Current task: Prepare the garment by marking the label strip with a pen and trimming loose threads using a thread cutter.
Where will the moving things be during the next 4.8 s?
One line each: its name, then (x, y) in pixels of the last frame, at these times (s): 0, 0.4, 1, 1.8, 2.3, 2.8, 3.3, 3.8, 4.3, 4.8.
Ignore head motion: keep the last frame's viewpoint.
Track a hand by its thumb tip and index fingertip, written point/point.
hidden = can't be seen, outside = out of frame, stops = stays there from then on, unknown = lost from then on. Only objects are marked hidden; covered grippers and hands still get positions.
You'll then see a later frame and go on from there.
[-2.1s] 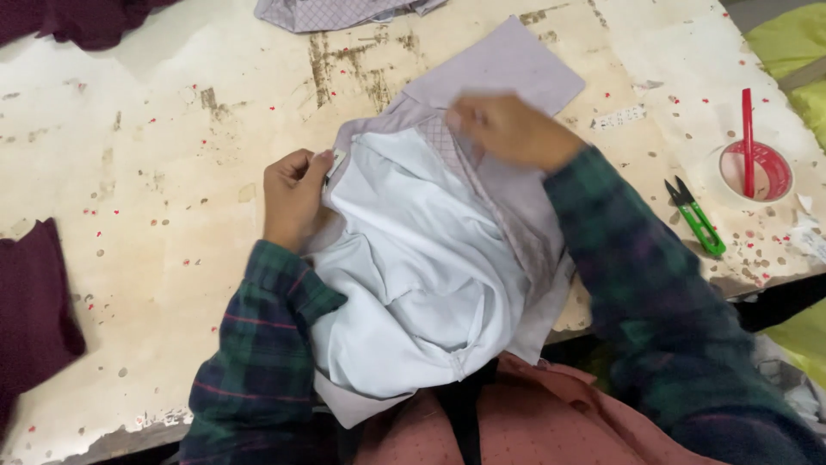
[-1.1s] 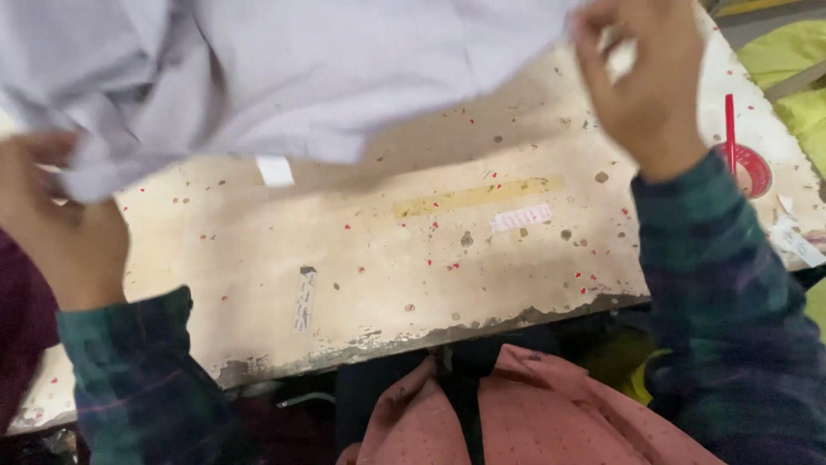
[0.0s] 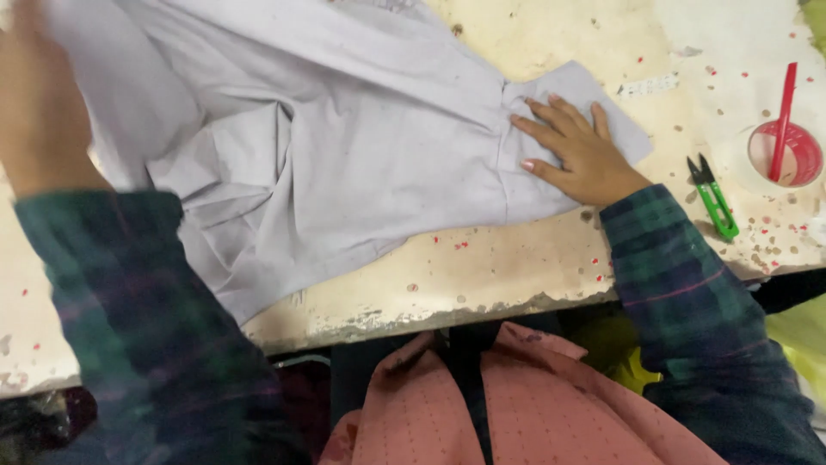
light lilac garment: (336, 142) (338, 148) (399, 121) (447, 123) (418, 110) (418, 106) (419, 108) (416, 99) (417, 104) (434, 112)
left hand: (52, 47)/(16, 1) (130, 179)/(136, 166) (492, 286)/(538, 237) (402, 128)/(402, 125) (423, 148)/(425, 150) (429, 172)/(410, 127) (419, 188)/(431, 155) (423, 163)/(402, 162) (423, 164)/(406, 160) (408, 162)/(390, 158)
right hand: (525, 164)/(513, 119) (523, 165)/(511, 119) (615, 86)/(571, 71) (658, 47)/(661, 7) (432, 144)/(438, 115) (479, 9)/(480, 24) (478, 33)/(480, 42) (422, 151)/(429, 146) (438, 152)/(433, 151) (611, 113)/(641, 37)

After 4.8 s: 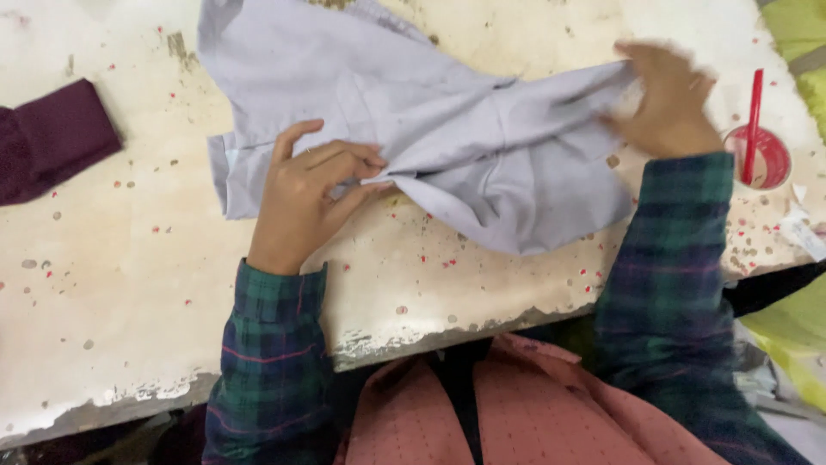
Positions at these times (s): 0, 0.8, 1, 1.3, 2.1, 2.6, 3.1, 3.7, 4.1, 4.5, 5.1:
light lilac garment: (413, 129) (404, 130) (399, 129) (398, 123) (391, 120) (392, 122) (390, 122) (390, 128) (392, 127) (402, 124) (445, 133)
left hand: (389, 184)/(370, 181) (370, 164)/(353, 162) (362, 158)/(348, 156) (364, 171)/(353, 165) (366, 174)/(354, 165) (370, 184)/(359, 174) (370, 178)/(354, 168) (370, 167)/(365, 140) (469, 185)/(468, 183) (456, 189)/(454, 191) (483, 216)/(478, 219)
right hand: (588, 124)/(612, 49) (503, 178)/(485, 176) (470, 222)/(479, 179) (494, 178)/(496, 182) (493, 178)/(493, 175) (504, 152)/(521, 161) (507, 146)/(536, 157) (490, 166)/(492, 165) (489, 181)/(488, 172) (536, 189)/(532, 158) (671, 223)/(685, 224)

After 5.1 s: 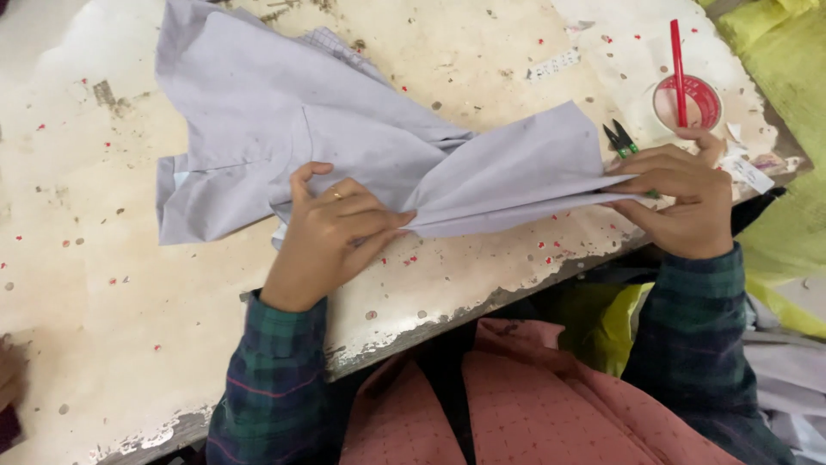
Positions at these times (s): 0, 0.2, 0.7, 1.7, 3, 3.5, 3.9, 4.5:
light lilac garment: (361, 149) (368, 152) (372, 149) (345, 218) (329, 197) (359, 220) (332, 227) (336, 214)
left hand: (408, 225)/(405, 228) (399, 230)/(395, 232) (385, 224)/(389, 226) (401, 379)/(389, 329) (434, 159)/(434, 154) (370, 157)/(367, 132) (279, 324)/(262, 297) (374, 282)/(389, 261)
right hand: (601, 196)/(613, 194) (600, 211)/(638, 212) (604, 200)/(614, 192) (527, 265)/(519, 244) (443, 243)/(450, 177) (464, 231)/(463, 180) (485, 243)/(460, 222) (506, 203)/(504, 193)

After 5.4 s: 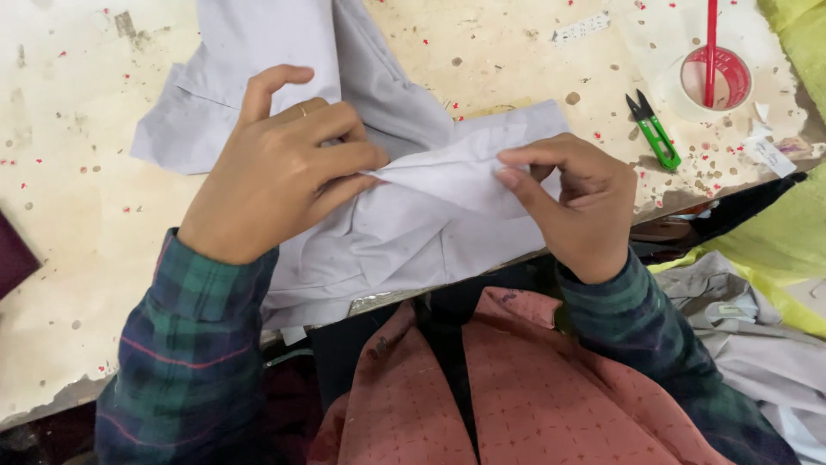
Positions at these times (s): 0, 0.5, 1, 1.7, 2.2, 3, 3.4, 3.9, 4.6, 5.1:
light lilac garment: (381, 174) (356, 187) (386, 160) (389, 154) (380, 153) (374, 146) (370, 154) (369, 147) (391, 140) (392, 136)
left hand: (378, 163)/(374, 171) (345, 156)/(335, 152) (454, 137)/(445, 131) (454, 137)/(445, 133) (451, 135)/(440, 133) (469, 114)/(454, 105) (448, 275)/(433, 202) (291, 281)/(328, 224) (428, 237)/(449, 227) (445, 224)/(449, 228)
right hand: (502, 169)/(504, 148) (590, 143)/(594, 127) (590, 154)/(598, 157) (534, 257)/(533, 197) (532, 143)/(541, 136) (517, 138)/(518, 91) (495, 171)/(489, 117) (508, 152)/(496, 101) (608, 191)/(595, 177) (630, 157)/(622, 158)

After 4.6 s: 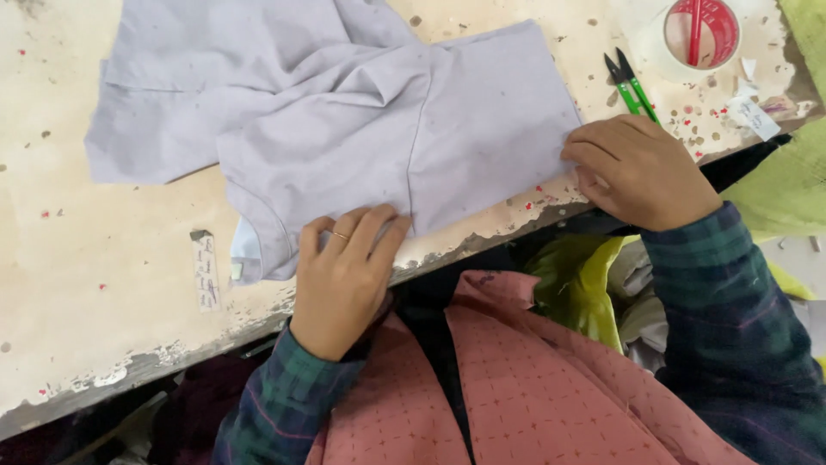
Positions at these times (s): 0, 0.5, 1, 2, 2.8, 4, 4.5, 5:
light lilac garment: (336, 123) (336, 118) (337, 122) (362, 124) (337, 137) (326, 136) (315, 142) (306, 152)
left hand: (381, 233)/(404, 221) (398, 219)/(404, 222) (384, 219)/(390, 224) (326, 241)/(328, 234) (384, 253)/(393, 239) (370, 236)/(367, 228) (387, 245)/(374, 228) (350, 256)/(358, 238)
right hand: (578, 167)/(564, 153) (601, 129)/(593, 131) (589, 148)/(589, 148) (641, 158)/(683, 150) (649, 122)/(615, 137) (617, 138)/(625, 123) (488, 208)/(441, 187) (406, 239)/(402, 228)

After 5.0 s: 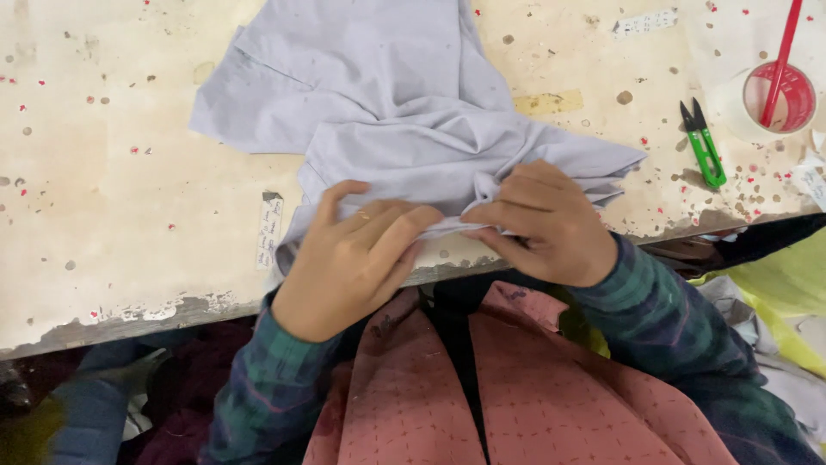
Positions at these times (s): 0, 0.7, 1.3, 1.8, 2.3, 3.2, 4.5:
light lilac garment: (400, 129) (399, 128) (398, 134) (401, 141) (403, 144) (408, 136) outside
left hand: (420, 234)/(433, 217) (368, 248)/(359, 243) (365, 259)/(307, 280) (360, 261)/(348, 244) (395, 272)/(395, 262) (397, 276)/(379, 276) (100, 305)/(106, 177)
right hand: (472, 229)/(469, 218) (515, 203)/(512, 188) (524, 205)/(522, 191) (527, 200)/(525, 183) (528, 188)/(524, 173) (526, 181)/(524, 171) (773, 192)/(792, 173)

